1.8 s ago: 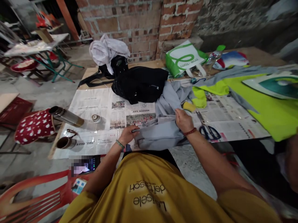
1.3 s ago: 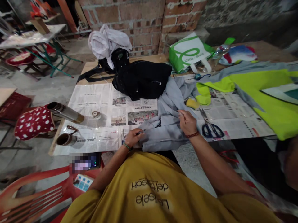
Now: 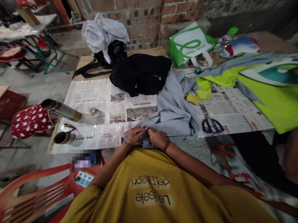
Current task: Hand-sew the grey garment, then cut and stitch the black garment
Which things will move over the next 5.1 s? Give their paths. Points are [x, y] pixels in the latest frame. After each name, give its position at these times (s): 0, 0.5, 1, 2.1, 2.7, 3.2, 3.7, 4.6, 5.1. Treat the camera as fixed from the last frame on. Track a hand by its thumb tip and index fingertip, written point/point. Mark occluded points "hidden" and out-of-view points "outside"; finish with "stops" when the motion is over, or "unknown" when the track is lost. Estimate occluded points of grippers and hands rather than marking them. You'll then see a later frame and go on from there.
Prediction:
grey garment: [173, 111] [173, 111] [173, 111] [174, 111] [172, 111] [172, 110] [171, 110] [171, 117] [172, 115]
sewing needle with thread: hidden hidden hidden hidden [146, 126] [147, 116] hidden hidden hidden
right hand: [149, 133]/[149, 134] [149, 133]/[148, 134] [147, 131]/[146, 132] [144, 124]/[146, 128] [145, 122]/[145, 123] [146, 113]/[148, 113] [142, 129]/[138, 131] [171, 84]/[165, 85] [196, 59]/[194, 59]

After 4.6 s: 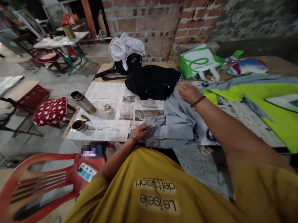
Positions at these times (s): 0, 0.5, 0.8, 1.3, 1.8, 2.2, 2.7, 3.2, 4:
grey garment: [176, 120] [177, 118] [177, 119] [179, 116] stops
left hand: [149, 131]/[150, 129] [149, 130]/[150, 129] [149, 130]/[150, 128] [147, 130]/[150, 131] [146, 134]/[149, 133] [147, 135]/[148, 134] [146, 130]/[146, 130] [143, 129]/[145, 127] [148, 133]/[152, 132]
right hand: [178, 90]/[174, 90] [202, 71]/[200, 71] [181, 86]/[178, 85] [154, 125]/[152, 125] [160, 132]/[156, 130] [160, 131]/[157, 130] [160, 129]/[157, 128] [160, 127]/[157, 126] [157, 125]/[154, 125]

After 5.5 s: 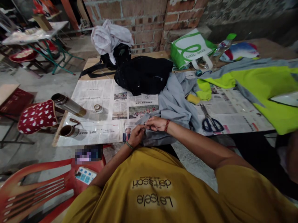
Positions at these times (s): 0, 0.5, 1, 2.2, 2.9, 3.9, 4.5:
sewing needle with thread: hidden hidden hidden hidden [150, 110] [186, 66] hidden
left hand: [144, 129]/[147, 129] [146, 132]/[146, 132] [143, 130]/[143, 126] [143, 128]/[141, 122] [144, 130]/[143, 123] stops

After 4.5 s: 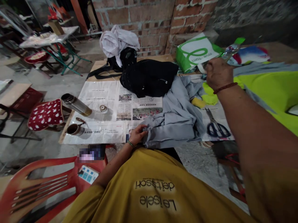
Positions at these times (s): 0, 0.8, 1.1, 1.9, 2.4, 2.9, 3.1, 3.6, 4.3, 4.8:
left hand: [148, 132]/[146, 127] [145, 132]/[145, 130] [145, 132]/[145, 131] [147, 133]/[147, 133] [147, 133]/[147, 130] [147, 134]/[148, 132] [148, 134]/[149, 133] [148, 134]/[149, 133] [148, 132]/[148, 131] [147, 133]/[147, 131]
right hand: [207, 66]/[207, 64] [153, 137]/[152, 138] [152, 136]/[150, 138] [150, 134]/[148, 136] [150, 133]/[147, 134] [149, 135]/[149, 139] [150, 135]/[151, 139] unknown

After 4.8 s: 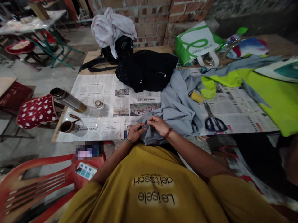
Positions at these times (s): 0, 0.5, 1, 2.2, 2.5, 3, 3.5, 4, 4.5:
sewing needle with thread: [147, 123] [154, 105] [188, 70] hidden hidden [147, 122] [145, 121] [146, 122] [147, 123]
right hand: [146, 121]/[148, 122] [154, 100]/[156, 103] [187, 73]/[186, 72] [149, 122]/[146, 124] [150, 123]/[146, 125] [148, 121]/[145, 120] [144, 119]/[147, 122] [143, 122]/[147, 126] [150, 122]/[148, 121]

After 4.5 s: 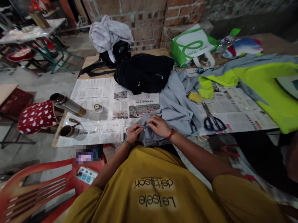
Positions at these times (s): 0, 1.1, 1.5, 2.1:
sewing needle with thread: [146, 125] [142, 123] [141, 122] [169, 79]
right hand: [149, 123]/[147, 123] [144, 131]/[143, 132] [141, 121]/[141, 123] [172, 84]/[167, 83]

